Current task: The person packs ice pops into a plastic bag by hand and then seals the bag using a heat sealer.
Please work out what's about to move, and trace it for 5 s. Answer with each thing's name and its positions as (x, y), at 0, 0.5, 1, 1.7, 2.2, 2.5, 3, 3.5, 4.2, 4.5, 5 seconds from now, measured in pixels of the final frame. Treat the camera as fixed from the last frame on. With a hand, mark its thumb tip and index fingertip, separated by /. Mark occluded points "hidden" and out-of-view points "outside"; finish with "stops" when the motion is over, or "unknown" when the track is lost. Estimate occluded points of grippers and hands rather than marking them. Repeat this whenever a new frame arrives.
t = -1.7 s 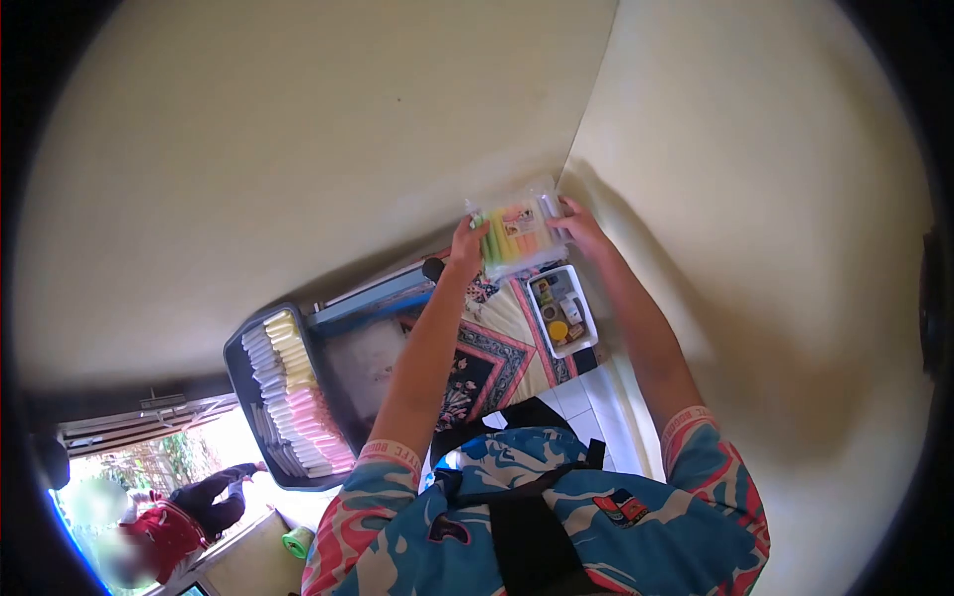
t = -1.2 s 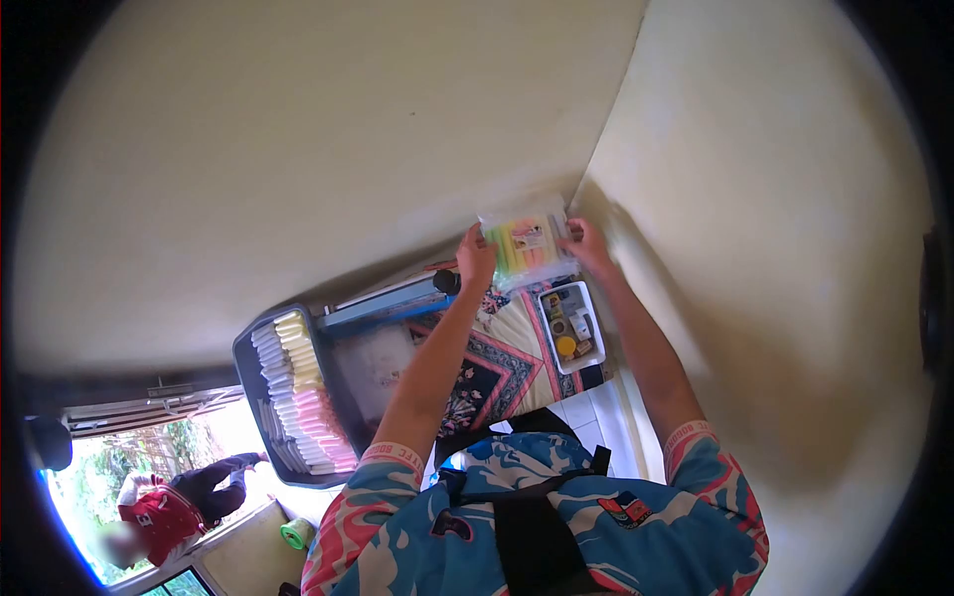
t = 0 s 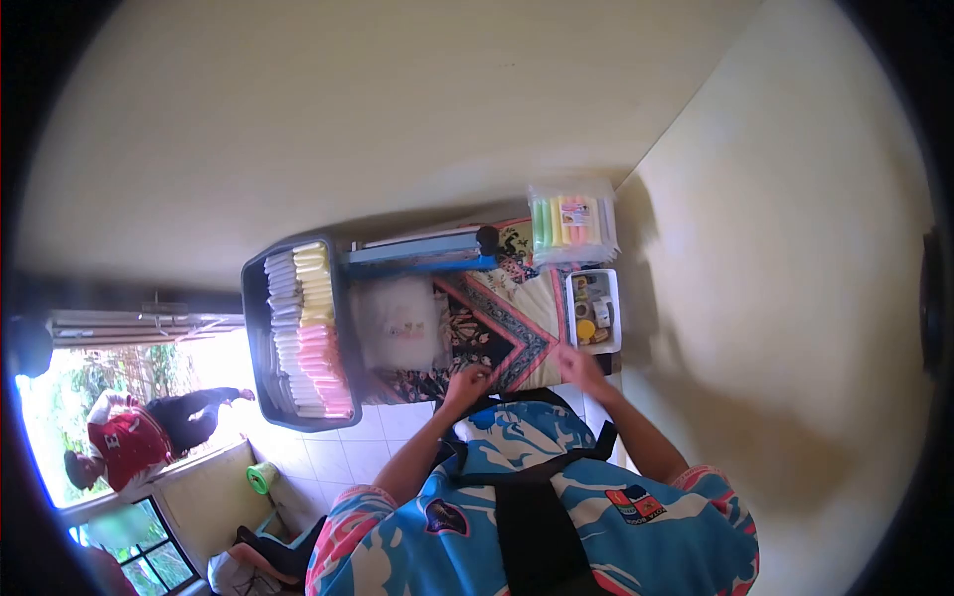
left hand: (484, 381)/(486, 369) (453, 432)/(443, 424) (430, 418)/(422, 415) (410, 410)/(406, 406) (429, 411)/(432, 408) (450, 442)/(459, 439) (466, 436)/(466, 435) (422, 363)/(418, 353) (398, 357)/(394, 350) (423, 367)/(415, 354) (412, 358)/(411, 354)
right hand: (556, 362)/(553, 355) (512, 430)/(506, 426) (492, 419)/(494, 418) (459, 413)/(470, 418) (465, 409)/(475, 411) (457, 406)/(469, 408) (427, 346)/(420, 338) (436, 315)/(436, 298) (437, 352)/(443, 327) (440, 343)/(444, 325) (448, 331)/(445, 317)

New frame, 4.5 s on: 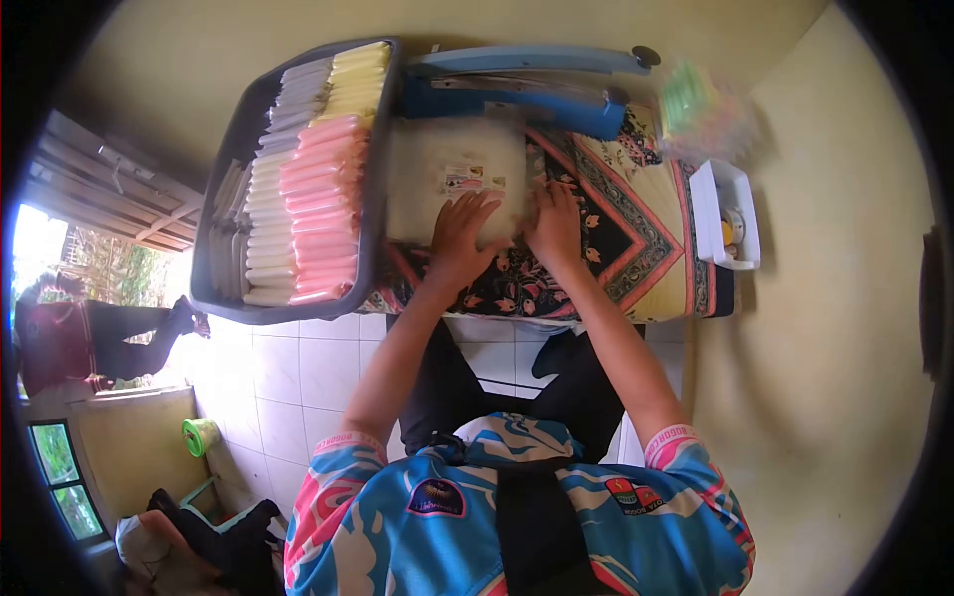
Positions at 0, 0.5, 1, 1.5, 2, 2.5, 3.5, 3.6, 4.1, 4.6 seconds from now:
clear plastic bag with label: (459, 179) (466, 180) (620, 218) (623, 217) (626, 219) (628, 220) (627, 220) (628, 221) (626, 225) (598, 234)
left hand: (501, 235)/(496, 205) (478, 225)/(477, 219) (500, 231)/(498, 213) (536, 199)/(530, 191) (549, 174)/(545, 165) (537, 186)/(531, 177) (510, 160)/(514, 152) (508, 156)/(513, 148) (581, 227)/(576, 213) (560, 255)/(558, 244)
right hand: (524, 218)/(538, 187) (543, 196)/(544, 173) (657, 245)/(668, 223) (657, 247)/(670, 233) (661, 246)/(670, 236) (663, 247)/(671, 238) (661, 250)/(669, 240) (663, 247)/(671, 238) (667, 244)/(676, 238) (637, 270)/(641, 255)

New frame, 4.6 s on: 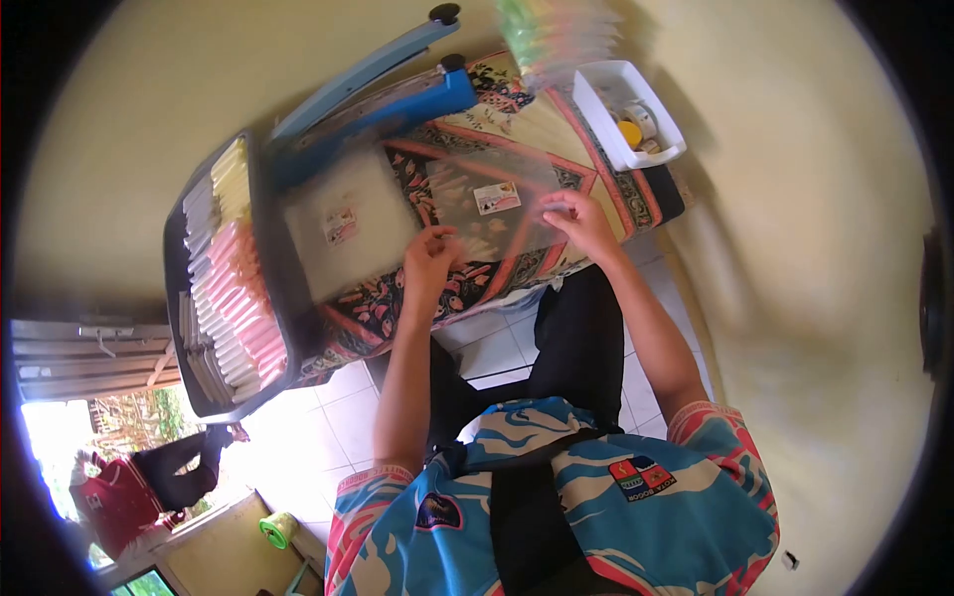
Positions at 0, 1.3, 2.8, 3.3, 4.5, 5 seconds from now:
clear plastic bag with label: (490, 203) (507, 214) (404, 233) (405, 241) (403, 230) (405, 228)
left hand: (457, 243)/(454, 234) (504, 248)/(498, 247) (387, 279)/(387, 266) (399, 285)/(401, 270) (397, 285)/(391, 271) (392, 274)/(385, 270)
right hand: (546, 218)/(545, 201) (528, 285)/(514, 274) (327, 287)/(339, 270) (188, 346)/(185, 343) (208, 379)/(210, 378) (497, 153)/(487, 145)

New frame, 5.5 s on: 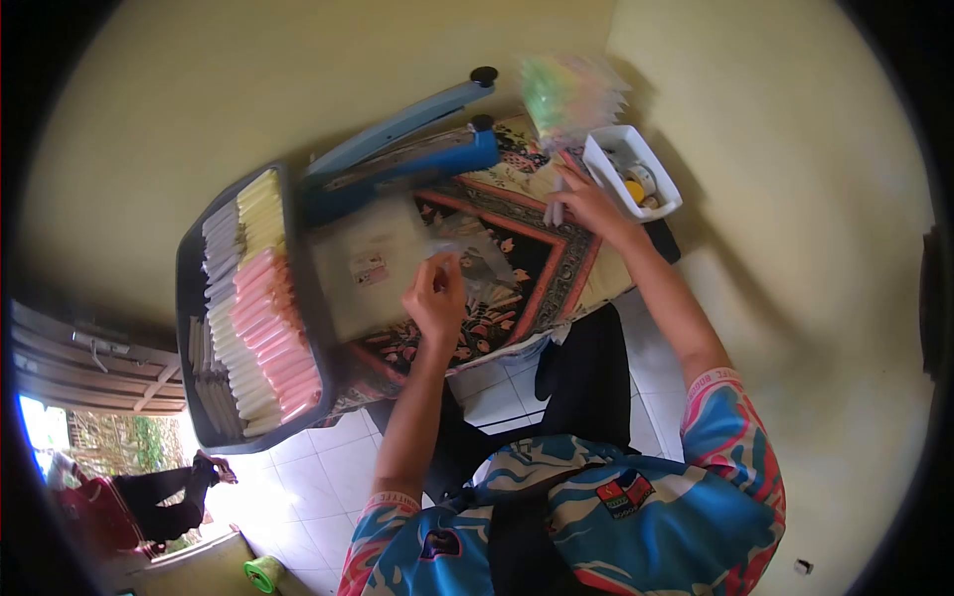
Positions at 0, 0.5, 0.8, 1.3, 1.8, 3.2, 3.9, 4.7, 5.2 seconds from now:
clear plastic bag with label: (465, 259) (463, 269) (461, 271) (453, 271) (475, 260) (490, 248) (500, 251) stops
grayish-white ice pop: (559, 206) (569, 212) (579, 209) (477, 344) (499, 283) hidden (468, 257) (454, 251) (456, 252)
left hand: (452, 260)/(447, 258) (442, 311)/(433, 308) (443, 315)/(434, 313) (441, 314)/(432, 312) (475, 280)/(472, 279) (472, 291)/(468, 289) (478, 294)/(474, 291) stops
right hand: (564, 206)/(549, 200) (563, 217)/(566, 206) (582, 215)/(586, 203) (502, 360)/(493, 344) (504, 318)/(498, 298) (497, 287)/(490, 262) (485, 283)/(477, 265) (482, 280)/(468, 253) (503, 297)/(498, 275)

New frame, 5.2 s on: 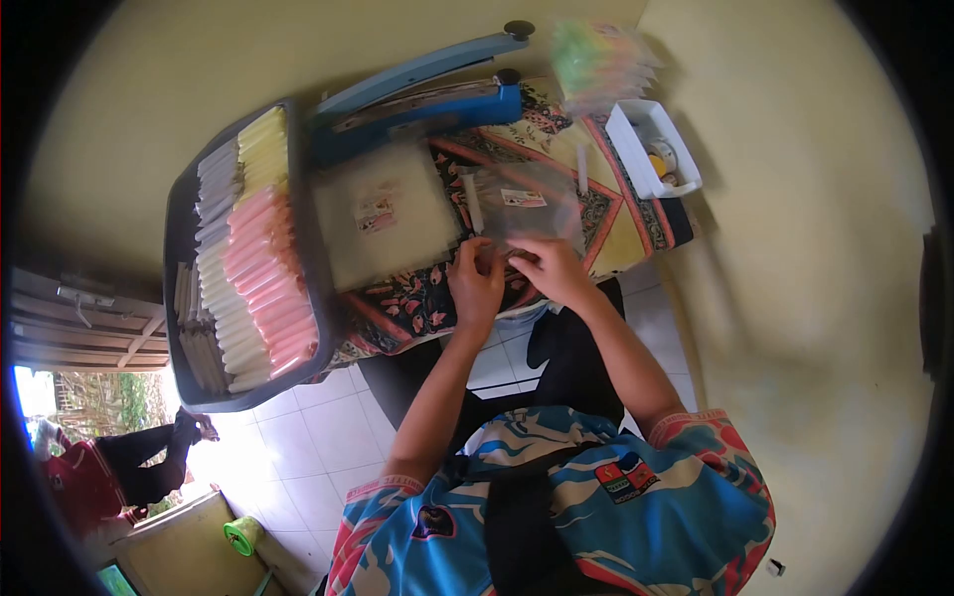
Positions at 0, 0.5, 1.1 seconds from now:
grayish-white ice pop: (583, 167) (581, 168) (552, 291)
right hand: (518, 255)/(515, 231) (579, 185)/(589, 180) (571, 313)/(571, 302)

